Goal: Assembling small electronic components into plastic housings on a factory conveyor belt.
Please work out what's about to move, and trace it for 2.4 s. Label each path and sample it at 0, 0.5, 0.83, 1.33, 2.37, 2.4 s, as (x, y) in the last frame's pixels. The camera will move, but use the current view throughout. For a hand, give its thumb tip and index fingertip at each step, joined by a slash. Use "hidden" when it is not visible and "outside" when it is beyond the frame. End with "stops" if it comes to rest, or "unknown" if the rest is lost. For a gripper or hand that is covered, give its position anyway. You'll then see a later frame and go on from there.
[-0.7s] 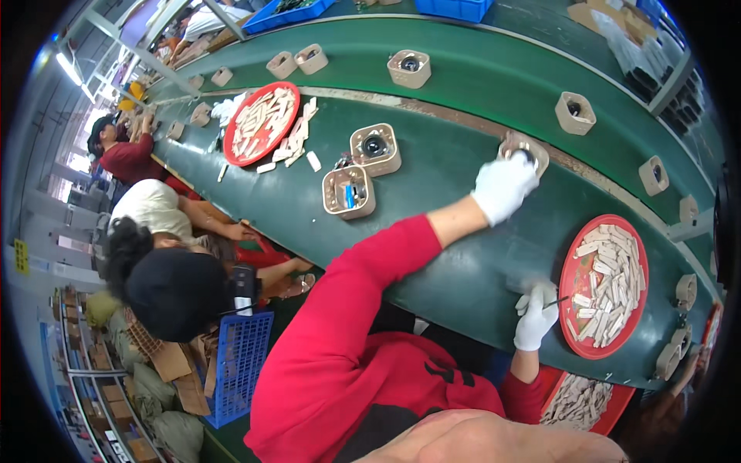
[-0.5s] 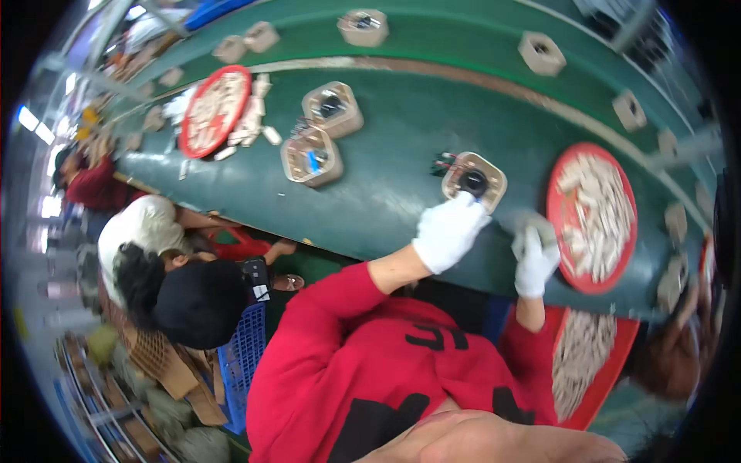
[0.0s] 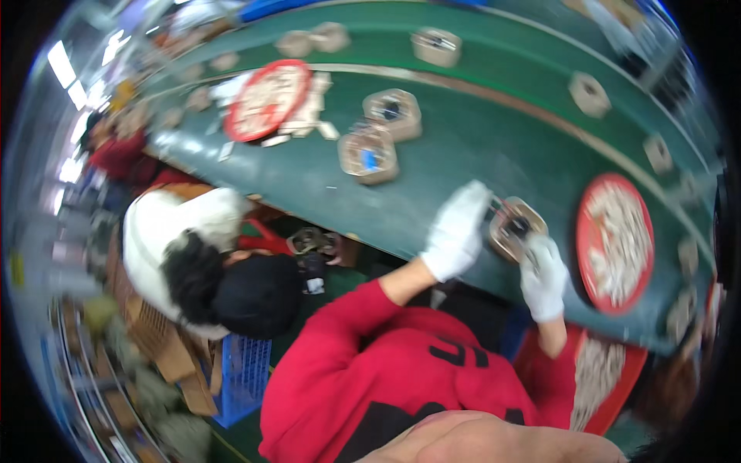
left hand: (477, 224)/(488, 194) (488, 216)/(495, 197) (483, 224)/(484, 210) (474, 220)/(482, 213) (490, 254)/(497, 248) (490, 254)/(496, 249)
right hand: (529, 257)/(530, 245) (522, 272)/(532, 231) (534, 221)/(533, 209) (522, 223)/(527, 208) (521, 229)/(521, 216) (521, 230)/(521, 216)

